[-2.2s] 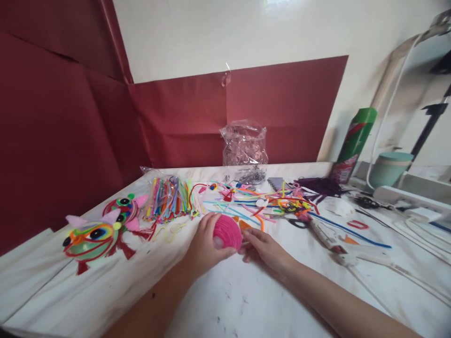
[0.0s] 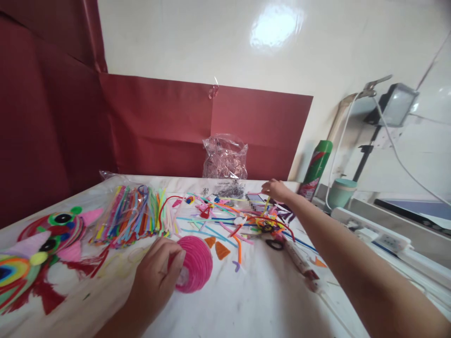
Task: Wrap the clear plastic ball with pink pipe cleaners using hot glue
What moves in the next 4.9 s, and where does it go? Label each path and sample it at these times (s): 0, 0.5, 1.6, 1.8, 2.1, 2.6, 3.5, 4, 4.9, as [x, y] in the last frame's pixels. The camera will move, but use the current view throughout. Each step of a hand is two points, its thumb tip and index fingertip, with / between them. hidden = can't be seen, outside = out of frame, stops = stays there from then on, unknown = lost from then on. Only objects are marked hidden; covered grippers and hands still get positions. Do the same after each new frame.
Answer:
long pink pipe cleaner: hidden [276, 176] outside outside outside [216, 324] hidden [231, 258] [241, 314]
left hand: [180, 251]/[182, 260] [172, 245]/[175, 244] outside outside outside outside unknown

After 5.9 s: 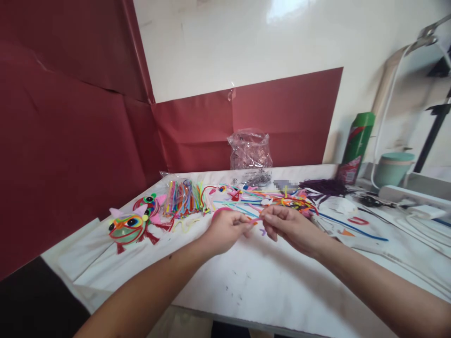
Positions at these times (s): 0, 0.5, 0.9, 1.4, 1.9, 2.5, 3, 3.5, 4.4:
plastic ball wrapped in pink pipe cleaners: [221, 214] [221, 214] [221, 214] [221, 214] [226, 224] [234, 221] [230, 219] [223, 218] [225, 213]
long pink pipe cleaner: [256, 221] [227, 269] [289, 273] [322, 291] [324, 284] [301, 269] [288, 254] [289, 215] [288, 215]
left hand: [256, 226]/[251, 233] [265, 226]/[253, 234] [262, 224]/[250, 228] [246, 223]/[237, 230] [224, 224]/[223, 206] [242, 232]/[231, 207] [231, 215]/[224, 207] [224, 216]/[212, 203] [223, 209]/[218, 203]
right hand: [264, 215]/[265, 226] [256, 218]/[256, 226] [249, 224]/[256, 233] [249, 229]/[257, 240] [252, 226]/[260, 236] [244, 213]/[243, 212] [242, 210]/[247, 219] [251, 206]/[252, 209] unknown

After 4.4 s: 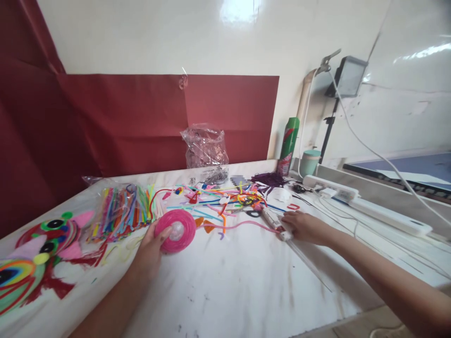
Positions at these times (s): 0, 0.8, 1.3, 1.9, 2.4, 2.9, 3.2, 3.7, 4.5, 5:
white hot glue gun: hidden [244, 211] [223, 245] [220, 245] [221, 244] [222, 244] [223, 244] [224, 243] stops
left hand: [172, 226]/[167, 218] [176, 234]/[169, 221] [185, 240]/[172, 222] stops

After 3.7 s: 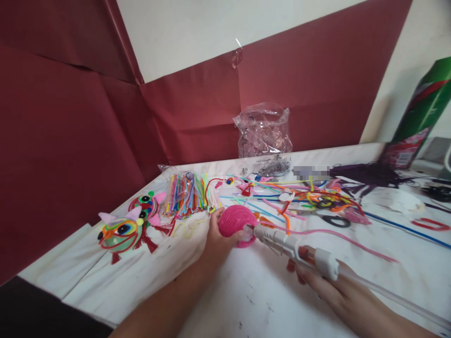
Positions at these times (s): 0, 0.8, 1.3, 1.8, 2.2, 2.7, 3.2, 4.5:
plastic ball wrapped in pink pipe cleaners: [237, 226] [237, 225] [237, 225] [238, 225] [238, 226] [239, 226] [239, 226] [226, 215]
white hot glue gun: [295, 249] [298, 247] [298, 248] [297, 250] [297, 250] [298, 253] [298, 252] [342, 209]
left hand: [245, 232]/[224, 210] [244, 232]/[223, 210] [244, 232]/[224, 210] [245, 232]/[224, 210] [245, 232]/[224, 210] [245, 232]/[225, 211] [244, 231]/[225, 210] [225, 214]/[214, 203]
right hand: [297, 265]/[289, 260] [299, 262]/[297, 269] [298, 264]/[295, 269] [297, 266]/[294, 269] [298, 268]/[293, 263] [297, 269]/[292, 266] [296, 268]/[292, 263] [361, 218]/[349, 217]

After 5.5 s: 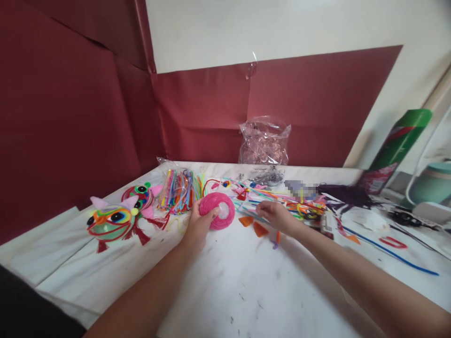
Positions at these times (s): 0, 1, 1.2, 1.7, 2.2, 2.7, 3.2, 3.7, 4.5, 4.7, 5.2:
plastic ball wrapped in pink pipe cleaners: [217, 211] [232, 223] stops
long pink pipe cleaner: [289, 223] [245, 221] [244, 221] [312, 255] [286, 226] [284, 223] stops
left hand: [218, 208]/[208, 199] [236, 228]/[223, 207] [237, 229]/[223, 207] [236, 225]/[224, 208] [231, 226]/[221, 207] [233, 227]/[219, 206] [236, 226]/[221, 209] [231, 225]/[217, 205] [230, 224]/[219, 207] [229, 223]/[218, 206] [233, 226]/[220, 208]
right hand: [252, 210]/[252, 207] [245, 217]/[249, 227] [246, 218]/[248, 226] [247, 220]/[247, 226] [244, 223]/[243, 226] [245, 226]/[247, 234] [246, 228]/[248, 234] [246, 226]/[245, 231] stops

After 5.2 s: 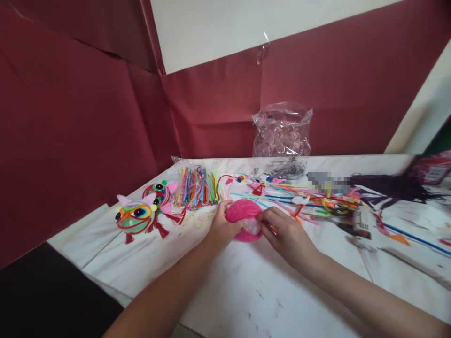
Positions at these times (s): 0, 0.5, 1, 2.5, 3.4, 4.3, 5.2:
plastic ball wrapped in pink pipe cleaners: [245, 220] [242, 214] [245, 217] [240, 211] [233, 205] [227, 201] [238, 210]
long pink pipe cleaner: [304, 218] [312, 236] [314, 236] [265, 206] [274, 196] [286, 193] [274, 204]
left hand: [248, 221]/[234, 203] [243, 217]/[230, 198] [248, 219]/[233, 203] [238, 211]/[226, 198] [230, 204]/[220, 193] [223, 198]/[214, 191] [235, 209]/[224, 197]
right hand: [261, 222]/[258, 226] [263, 220]/[259, 223] [263, 220]/[258, 224] [273, 207]/[269, 215] [278, 199]/[273, 201] [293, 187]/[302, 205] [275, 202]/[266, 199]

